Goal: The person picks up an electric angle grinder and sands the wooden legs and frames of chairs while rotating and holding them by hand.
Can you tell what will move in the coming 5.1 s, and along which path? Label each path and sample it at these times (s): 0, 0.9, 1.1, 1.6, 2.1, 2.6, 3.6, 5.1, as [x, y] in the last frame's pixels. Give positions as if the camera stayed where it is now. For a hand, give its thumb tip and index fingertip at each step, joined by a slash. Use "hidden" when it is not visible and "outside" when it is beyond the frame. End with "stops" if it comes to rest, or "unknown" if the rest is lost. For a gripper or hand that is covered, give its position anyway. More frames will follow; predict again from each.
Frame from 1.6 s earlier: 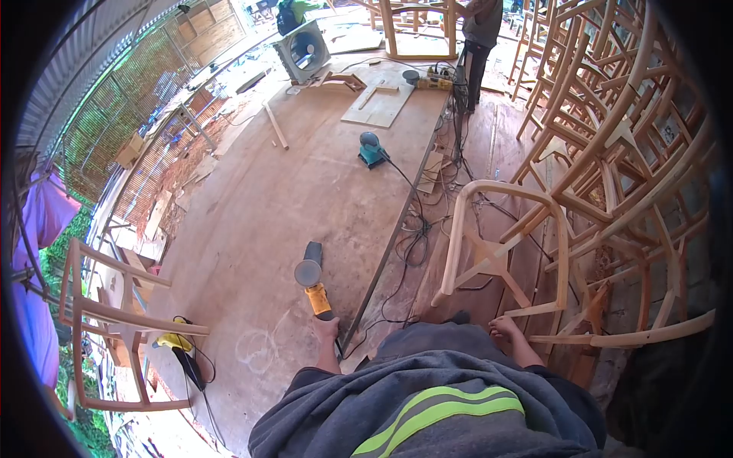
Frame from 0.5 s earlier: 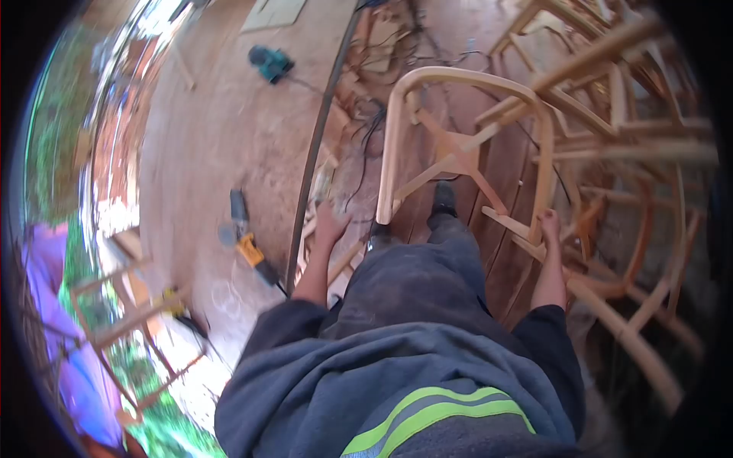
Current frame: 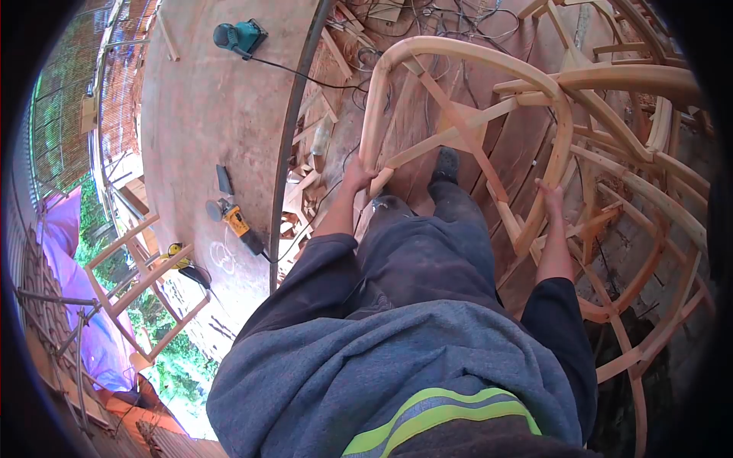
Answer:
wooden chair frame with cross brace: [460, 126] [476, 137] [477, 138] [463, 136] [430, 137] [420, 132] [397, 153] [377, 161]
wooden chair frame with cross brace: hidden hidden hidden hidden hidden hidden [307, 291] [334, 303]
left hand: [378, 173]/[361, 161] [367, 209]/[352, 205] [367, 209]/[350, 210] [372, 207]/[353, 195] [340, 172]/[332, 152] [305, 212]/[305, 192] [351, 255]/[349, 250] [398, 271]/[399, 268]
right hand: [537, 179]/[542, 181] [514, 242]/[529, 235] [511, 250]/[522, 250] [515, 240]/[527, 241] [477, 245]/[492, 246] [463, 241]/[491, 251] [343, 194]/[328, 189] [342, 221]/[332, 211]

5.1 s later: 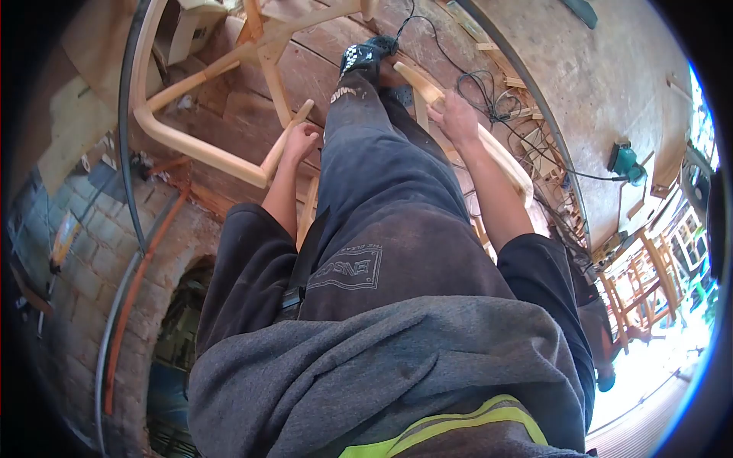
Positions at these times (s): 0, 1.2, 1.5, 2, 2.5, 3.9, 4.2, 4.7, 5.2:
wooden chair frame with cross brace: [464, 155] [456, 171] [452, 176] [444, 164] [433, 160] [420, 149] [430, 161] stops
wooden chair frame with cross brace: [263, 44] [255, 45] [257, 43] [259, 38] [286, 4] [270, 14] stops
left hand: [316, 135]/[315, 128] [299, 65]/[299, 60] [305, 56]/[305, 50] [331, 45]/[335, 43] [357, 52]/[358, 48] outside outside outside outside
right hand: [428, 107]/[446, 97] [439, 118]/[452, 95] [471, 140]/[478, 116] [429, 115]/[435, 86] [440, 190]/[444, 189] [368, 244]/[366, 244] [442, 180]/[439, 177] [447, 116]/[439, 123] [452, 98]/[444, 105]

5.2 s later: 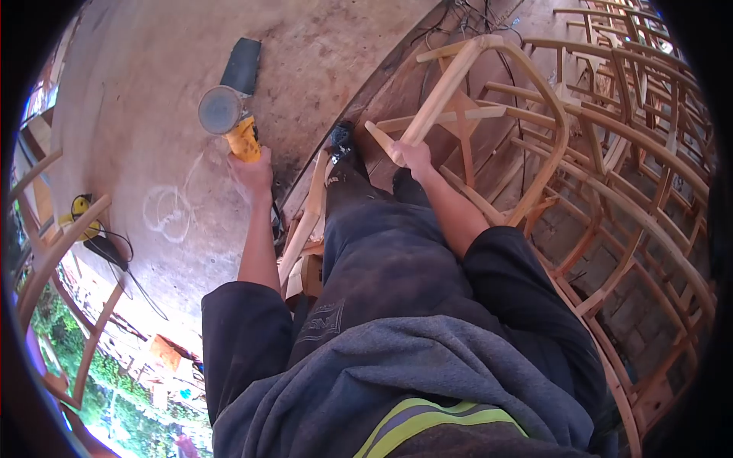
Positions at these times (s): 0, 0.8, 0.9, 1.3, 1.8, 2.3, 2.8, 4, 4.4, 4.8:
yellow and black angle grinder: [242, 137] [266, 137] [302, 130] [479, 105] [514, 124] [506, 133] [566, 219] [493, 269] [485, 263] [465, 256]
wooden chair frame with cross brace: [460, 116] [471, 128] [478, 131] [478, 131] [478, 131] [478, 131] [478, 131] [475, 116] [467, 100] [482, 115]
left hand: [264, 149]/[238, 152] [295, 166]/[287, 159] [342, 174]/[333, 164] [519, 223]/[520, 170] [547, 240]/[558, 204] [503, 233]/[501, 207] [511, 236]/[504, 205] [414, 100]/[399, 77] [397, 67]/[388, 40] [454, 234]/[454, 213]
right hand: [393, 143]/[402, 142] [392, 177]/[397, 177] [394, 164]/[382, 158] [570, 155]/[532, 118] [593, 171]/[552, 134] [551, 187]/[542, 161] [580, 249]/[581, 231] [497, 270]/[496, 266] [492, 263]/[490, 258] [477, 257]/[476, 252]

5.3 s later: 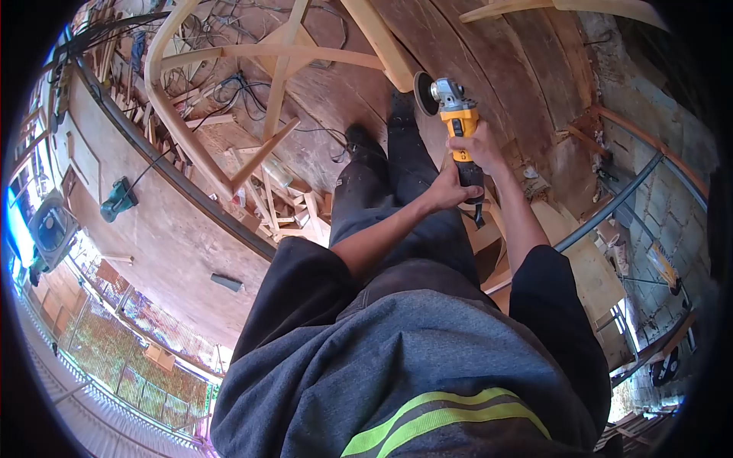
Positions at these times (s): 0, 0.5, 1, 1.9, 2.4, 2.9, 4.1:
yellow and black angle grinder: [462, 133] [460, 127] [463, 123] [437, 143] [452, 128] [464, 120] [459, 122]
left hand: [482, 192]/[469, 156] [482, 184]/[464, 151] [492, 173]/[462, 149] [462, 197]/[461, 172] [473, 188]/[471, 158] [480, 171]/[467, 145] [483, 166]/[462, 145]
right hand: [451, 143]/[455, 128] [451, 135]/[455, 126] [461, 133]/[454, 121] [433, 162]/[448, 133] [442, 147]/[463, 123] [452, 127]/[465, 115] [456, 130]/[449, 120]

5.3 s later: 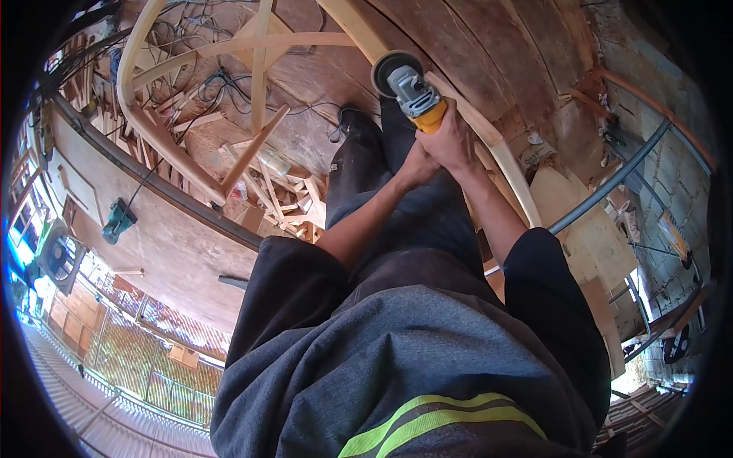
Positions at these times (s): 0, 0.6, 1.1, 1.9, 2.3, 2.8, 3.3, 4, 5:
yellow and black angle grinder: [427, 112] [431, 112] [450, 102] [444, 99] [449, 85] [432, 85] [389, 138] [368, 125] [398, 119]
left hand: [457, 157]/[450, 128] [461, 161]/[453, 133] [466, 159]/[442, 129] [473, 155]/[453, 129] [479, 126]/[454, 117] [470, 144]/[451, 122] [430, 184]/[427, 158] [413, 177]/[407, 149] [447, 164]/[424, 145]
right hand: [422, 126]/[443, 99] [424, 129]/[448, 101] [438, 116]/[453, 94] [439, 117]/[441, 91] [449, 99]/[438, 86] [426, 110]/[441, 80] [391, 153]/[404, 123] [372, 153]/[385, 122] [403, 143]/[402, 115]

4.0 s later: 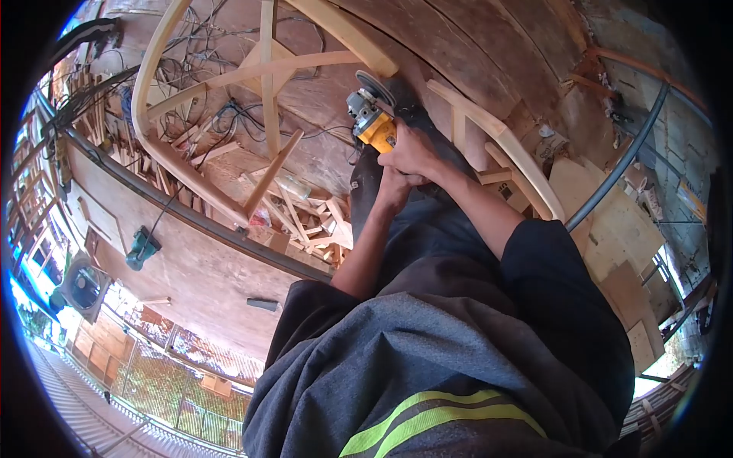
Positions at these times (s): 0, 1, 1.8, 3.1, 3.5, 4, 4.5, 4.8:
yellow and black angle grinder: [379, 132] [406, 122] [458, 113] [481, 100] [460, 91] [450, 86] [447, 80] [451, 77]
left hand: [430, 177]/[420, 151] [460, 159]/[436, 144] [485, 160]/[458, 156] [358, 13]/outside outside/[283, 0] outside outside outside/[285, 2]
right hand: [386, 158]/[395, 127] [415, 144]/[409, 118] [471, 126]/[441, 118] [482, 77]/[465, 91] [452, 68]/[447, 91] [438, 63]/[434, 86] [437, 61]/[432, 82] [438, 56]/[435, 78]

